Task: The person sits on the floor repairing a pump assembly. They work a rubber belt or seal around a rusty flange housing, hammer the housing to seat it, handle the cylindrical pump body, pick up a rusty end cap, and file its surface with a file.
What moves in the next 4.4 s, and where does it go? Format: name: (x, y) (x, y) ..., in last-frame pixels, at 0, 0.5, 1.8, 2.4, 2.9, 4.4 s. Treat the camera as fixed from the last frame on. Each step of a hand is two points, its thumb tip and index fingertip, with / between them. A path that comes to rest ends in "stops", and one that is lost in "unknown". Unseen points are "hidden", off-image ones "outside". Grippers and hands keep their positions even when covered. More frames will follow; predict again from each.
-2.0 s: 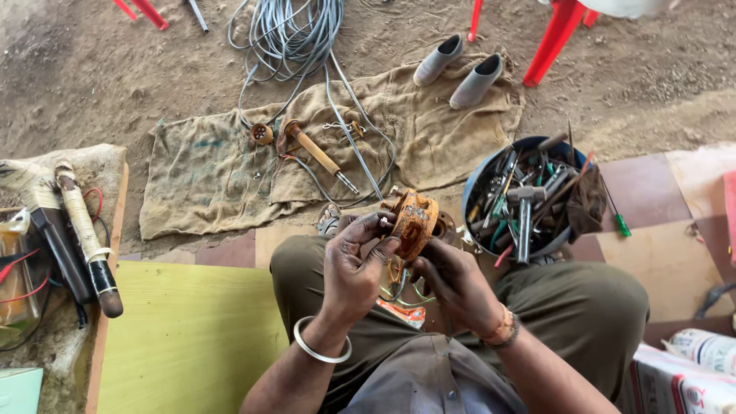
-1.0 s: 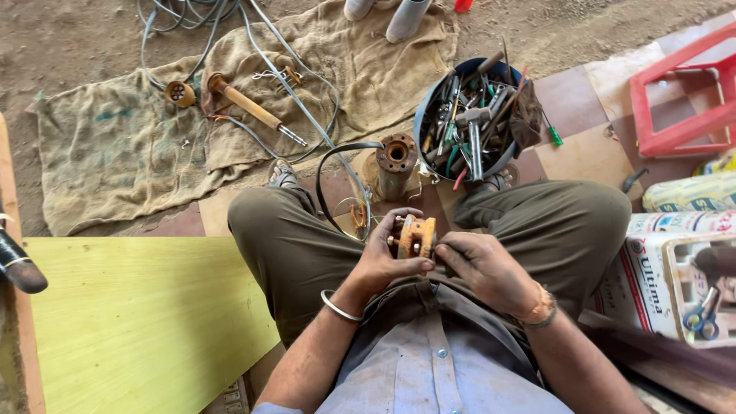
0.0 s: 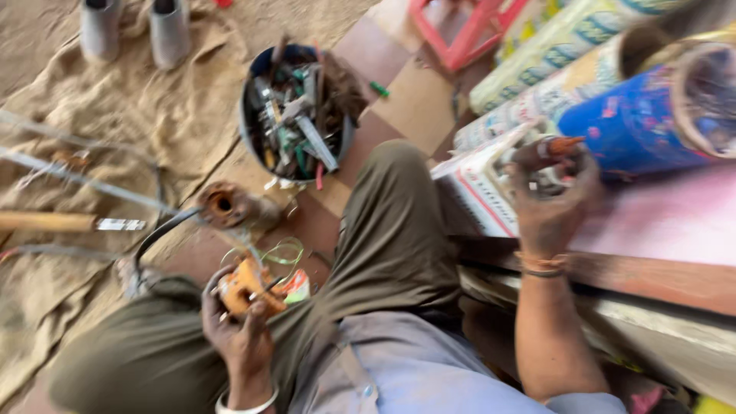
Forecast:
rusty orange flanged end cap with bolts: (245, 290) (233, 294) (217, 305) stops
dark brown bottle with orange nozzle: (543, 152) hidden (222, 276) (236, 187) (233, 181) (186, 188)
left hand: (261, 304)/(229, 270) (255, 323)/(217, 273) (247, 318)/(201, 289) (245, 312)/(205, 288) stops

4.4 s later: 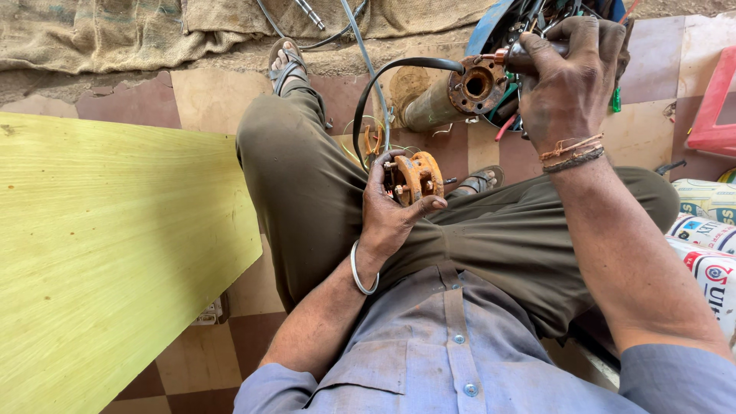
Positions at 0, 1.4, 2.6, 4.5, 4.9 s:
rusty orange flanged end cap with bolts: (417, 179) (416, 180) (413, 179) (421, 190) (449, 199)
dark brown bottle with orange nozzle: (529, 58) (524, 53) (503, 80) outside hidden
left hand: (445, 204)/(410, 156) (445, 201)/(409, 156) (440, 196)/(405, 157) (433, 200)/(415, 172) (441, 201)/(444, 169)
right hand: (541, 78)/(526, 45) (542, 77)/(523, 48) (513, 100)/(498, 74) outside unknown

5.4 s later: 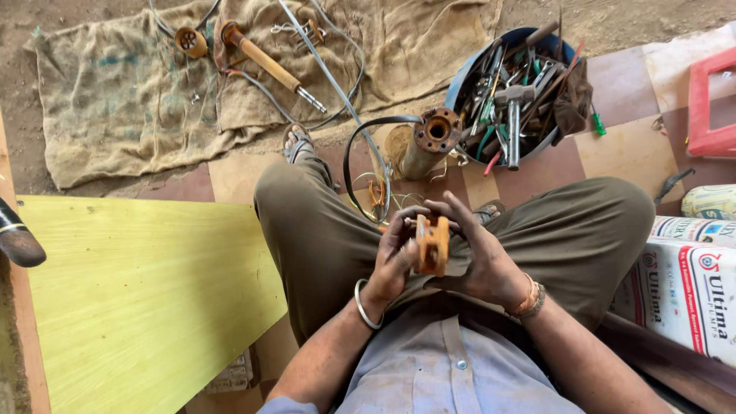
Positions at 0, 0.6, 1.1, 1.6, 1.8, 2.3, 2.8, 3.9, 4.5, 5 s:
rusty orange flanged end cap with bolts: (431, 245) (425, 275) (440, 281) (457, 288) (462, 291) (448, 277) (442, 275) (448, 257) (480, 254) (459, 263)
left hand: (413, 242)/(425, 212) (388, 230)/(437, 233) (406, 268)/(437, 239) (450, 302)/(450, 240) (508, 350)/(464, 246) (430, 238)/(447, 233) (404, 229)/(461, 242) (409, 229)/(455, 240) (474, 282)/(451, 234) (416, 238)/(464, 231)
right hand: (429, 284)/(446, 196) (411, 320)/(443, 229) (428, 334)/(460, 237) (441, 334)/(467, 248) (455, 336)/(463, 250) (447, 338)/(480, 238) (437, 325)/(470, 240) (454, 301)/(457, 216) (489, 296)/(480, 217) (443, 296)/(472, 225)

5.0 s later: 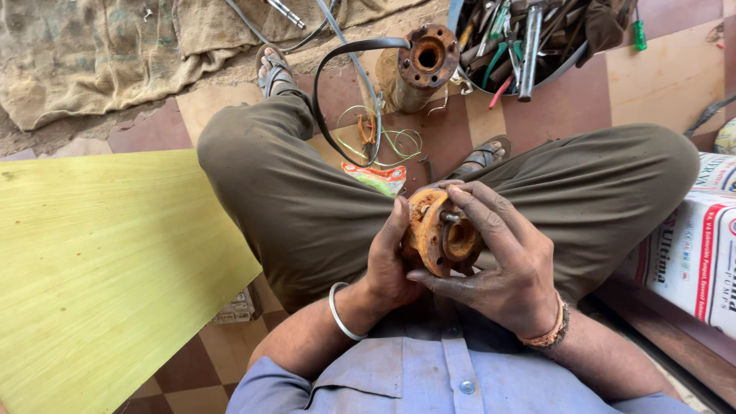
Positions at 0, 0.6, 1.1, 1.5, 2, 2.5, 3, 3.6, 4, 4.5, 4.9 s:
rusty orange flanged end cap with bolts: (442, 232) (431, 213) (411, 208) (398, 186) (402, 190) (402, 178) (397, 188) (406, 201) (399, 185) (405, 186) (408, 184)
thin file with green handle: (637, 20) (637, 20) (637, 20) (637, 20) (637, 20) (637, 20) (637, 20) (638, 18) (627, 29) (585, 66) (542, 103)
left hand: (391, 199)/(454, 187) (383, 187)/(442, 185) (370, 193)/(406, 171) (369, 170)/(396, 159) (369, 169)/(407, 152) (384, 147)/(419, 137) (396, 149)/(421, 144) (394, 161)/(406, 162) (399, 158)/(402, 166) (389, 159)/(399, 164) (385, 160)/(411, 155)
right hand: (420, 272)/(458, 190) (403, 277)/(422, 212) (412, 285)/(417, 237) (495, 136)/(497, 130) (490, 20)/(499, 1) (489, 28)/(495, 10) (506, 20)/(511, 6) (651, 20)/(667, 25) (657, 12)/outside (584, 72)/(586, 81) unknown

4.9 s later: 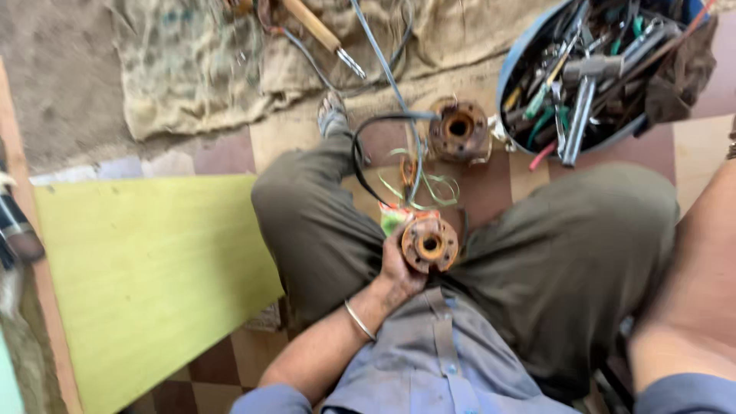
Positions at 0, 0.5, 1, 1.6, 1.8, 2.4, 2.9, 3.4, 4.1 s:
rusty orange flanged end cap with bolts: (429, 243) (458, 241) (456, 238) (457, 240) (458, 239) (462, 243) (452, 238) (444, 232) (445, 231)
thin file with green handle: (589, 175) (499, 230) (466, 288) (466, 272) (469, 290) (516, 299) (521, 303) (499, 293) (501, 283)
left hand: (409, 217)/(435, 216) (437, 209)/(463, 218) (438, 211)/(457, 217) (438, 212)/(458, 218) (438, 212)/(458, 216) (453, 211)/(465, 223) (442, 209)/(455, 216) (430, 204)/(445, 208) (438, 213)/(446, 197)

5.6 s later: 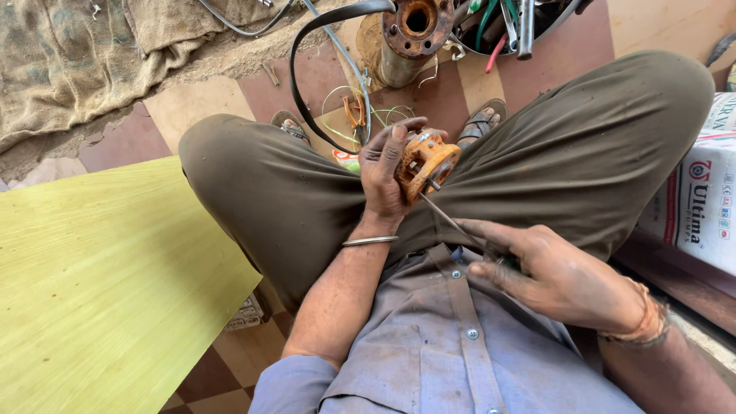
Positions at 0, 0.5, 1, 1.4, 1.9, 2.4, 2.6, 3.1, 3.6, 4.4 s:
rusty orange flanged end cap with bolts: (427, 166) (385, 146) (420, 168) (415, 166) (415, 163) (414, 164) (414, 164) (414, 163) (433, 186) (462, 174)
thin file with green handle: (457, 227) (550, 221) (475, 198) (473, 202) (465, 207) (474, 205) (477, 210) (516, 206) (555, 187) (513, 168)
left hand: (397, 129)/(424, 125) (341, 113)/(375, 108) (381, 127)/(417, 126) (382, 132)/(408, 126) (377, 131)/(403, 123) (379, 133)/(402, 123) (379, 134)/(403, 124) (375, 130)/(407, 122) (405, 184)/(420, 144) (377, 158)/(448, 135)
right hand: (468, 267)/(450, 210) (568, 257)/(565, 216) (505, 242)/(497, 207) (501, 245)/(495, 209) (496, 249)/(492, 214) (494, 249)/(488, 215) (495, 247)/(489, 212) (543, 246)/(544, 216) (529, 225)/(521, 203) (431, 210)/(495, 145)

